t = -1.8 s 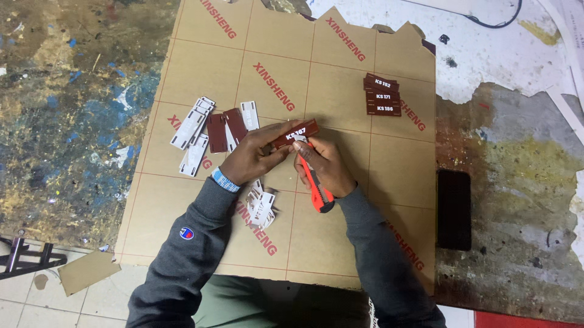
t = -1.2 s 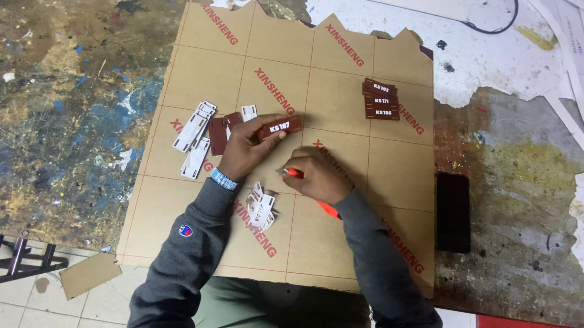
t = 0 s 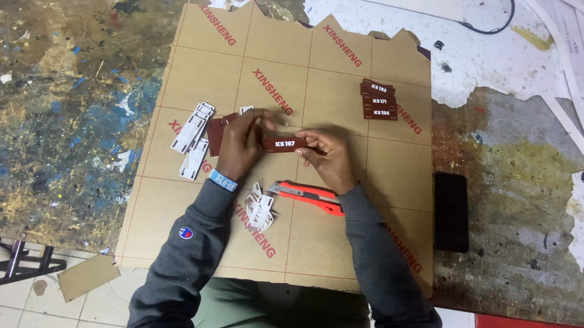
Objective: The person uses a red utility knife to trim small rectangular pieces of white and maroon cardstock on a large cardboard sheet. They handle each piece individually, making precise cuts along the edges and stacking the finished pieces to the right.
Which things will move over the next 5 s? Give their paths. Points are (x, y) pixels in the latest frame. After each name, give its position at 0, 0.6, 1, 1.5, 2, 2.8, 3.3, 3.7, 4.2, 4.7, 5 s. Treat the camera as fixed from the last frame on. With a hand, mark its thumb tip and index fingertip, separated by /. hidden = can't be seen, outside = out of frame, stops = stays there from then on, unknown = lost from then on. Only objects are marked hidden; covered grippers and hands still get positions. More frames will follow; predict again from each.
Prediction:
red utility knife: (308, 197) (308, 197) (308, 197) (308, 197) (308, 197) (308, 197) (308, 197) (306, 196) (326, 166) (317, 164) (314, 169)
maroon tag KS 167: (285, 144) (325, 128) (382, 129) (384, 123) (375, 118) stops
maroon tag KS 170: (231, 120) (231, 120) (231, 120) (231, 120) (231, 120) (234, 129) (258, 114) (260, 111) (266, 123) (272, 128) (274, 129)
white masking film strip: hidden hidden hidden hidden hidden hidden (261, 113) (262, 110) (271, 122) (277, 126) (277, 128)
left hand: (262, 119)/(274, 116) (275, 125)/(281, 121) (275, 128)/(284, 123) (274, 125)/(283, 122) (217, 100)/(219, 90) (248, 149)/(242, 107) (237, 108)/(270, 97) (255, 117)/(264, 96) (267, 119)/(267, 110) (279, 134)/(279, 113) (276, 130)/(279, 116)
right hand: (297, 150)/(299, 131) (333, 134)/(338, 114) (392, 132)/(393, 118) (388, 125)/(390, 120) (398, 113)/(392, 114) (387, 110)/(381, 118) (307, 146)/(304, 149) (288, 201)/(291, 183) (318, 144)/(314, 142) (307, 137)/(304, 128) (303, 132)/(295, 136)

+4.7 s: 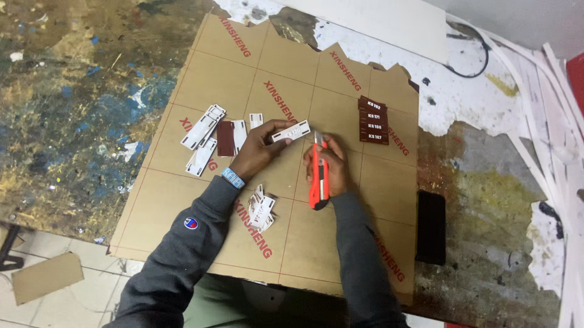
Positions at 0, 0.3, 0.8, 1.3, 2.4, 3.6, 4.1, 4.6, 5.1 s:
red utility knife: (319, 173) (316, 178) (314, 185) stops
right hand: (317, 146)/(314, 138) (314, 141)/(305, 144) (308, 148)/(300, 152) stops

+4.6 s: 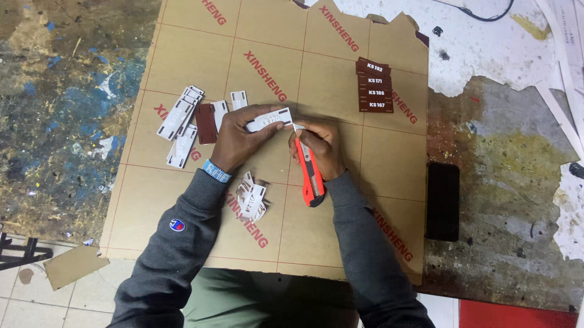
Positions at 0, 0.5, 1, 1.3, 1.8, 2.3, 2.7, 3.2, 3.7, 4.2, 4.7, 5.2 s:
red utility knife: (308, 169) (308, 168) (307, 168) (307, 168) (306, 168) (308, 173) (307, 175) (314, 177) (302, 184) stops
maroon tag KS 170: (269, 120) (269, 120) (269, 120) (270, 120) (271, 122) (276, 127) (276, 128) (264, 115) (268, 118) (278, 128) stops
white masking film strip: (269, 120) (269, 120) (269, 120) (270, 120) (271, 122) (276, 127) (276, 128) (264, 115) (268, 118) (280, 128) stops
left hand: (284, 124)/(281, 108) (283, 125)/(282, 108) (284, 125)/(282, 108) (284, 124)/(281, 106) (287, 132)/(285, 107) (287, 131)/(289, 110) (287, 134)/(291, 112) (276, 121)/(277, 99) (280, 122)/(282, 99) (286, 134)/(294, 109) (284, 133)/(293, 108) (285, 133)/(294, 104)
right hand: (296, 132)/(286, 128) (295, 133)/(286, 129) (295, 132)/(285, 129) (292, 128)/(284, 140) (293, 129)/(285, 140) (295, 123)/(289, 139) (291, 127)/(286, 143) (290, 138)/(288, 151) (294, 126)/(292, 128) (295, 126)/(299, 126) stops

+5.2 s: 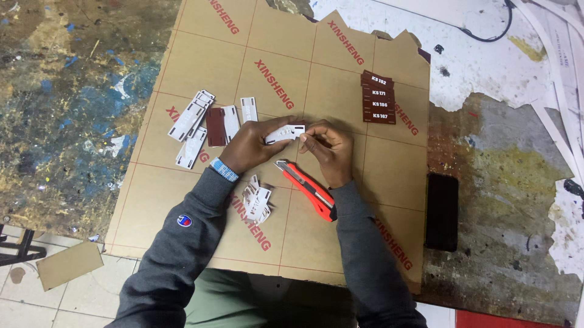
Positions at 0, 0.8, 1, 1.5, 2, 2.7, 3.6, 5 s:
left hand: (293, 139)/(303, 112) (292, 142)/(303, 115) (294, 143)/(303, 115) (295, 146)/(302, 117) (294, 146)/(302, 116) (292, 138)/(299, 109) (282, 138)/(288, 110) (284, 140)/(293, 111)

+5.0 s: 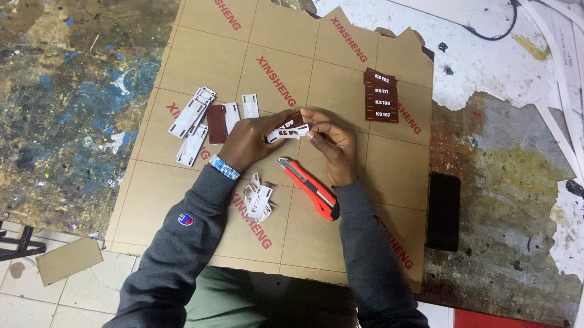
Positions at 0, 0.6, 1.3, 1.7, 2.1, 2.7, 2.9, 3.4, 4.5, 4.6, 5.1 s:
maroon tag KS 170: (286, 124) (284, 123) (273, 111) (274, 113) (275, 115) (275, 114) (277, 117) (288, 136) stops
white masking film strip: (288, 133) (288, 134) (277, 185) (258, 195) (255, 192) stops
left hand: (286, 137)/(295, 108) (283, 139)/(292, 106) (282, 122)/(282, 91) (282, 124)/(282, 96) (282, 124)/(283, 96) (282, 123)/(282, 96) (285, 127)/(287, 99) (294, 148)/(301, 123) (293, 151)/(302, 130) stops
right hand: (307, 134)/(308, 135) (307, 136)/(308, 138) (288, 183)/(292, 178) (270, 187)/(271, 185) (266, 187)/(275, 185) (280, 161)/(283, 164) (298, 140)/(296, 139) (297, 137)/(297, 134) (298, 140)/(296, 139) stops

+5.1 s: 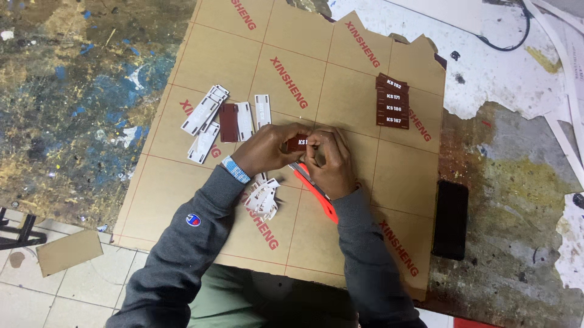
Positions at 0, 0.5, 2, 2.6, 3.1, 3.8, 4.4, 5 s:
red utility knife: (315, 190) (315, 190) (315, 190) (315, 190) (315, 190) (315, 190) (320, 189) (328, 172)
maroon tag KS 170: (301, 142) (302, 142) (303, 144) (302, 142) (301, 140) (296, 127) (282, 105) (294, 119)
left hand: (301, 153)/(312, 133) (303, 154)/(314, 130) (302, 155)/(313, 129) (301, 154)/(313, 128) (303, 150)/(314, 127) (300, 139)/(305, 114) (288, 116)/(286, 93) (302, 132)/(303, 105)
right hand: (313, 143)/(311, 145) (314, 144)/(313, 144) (314, 146)/(312, 139) (314, 145)/(312, 137) (318, 145)/(319, 133) (327, 140)/(322, 133) (297, 168)/(318, 167) (323, 136)/(313, 140)

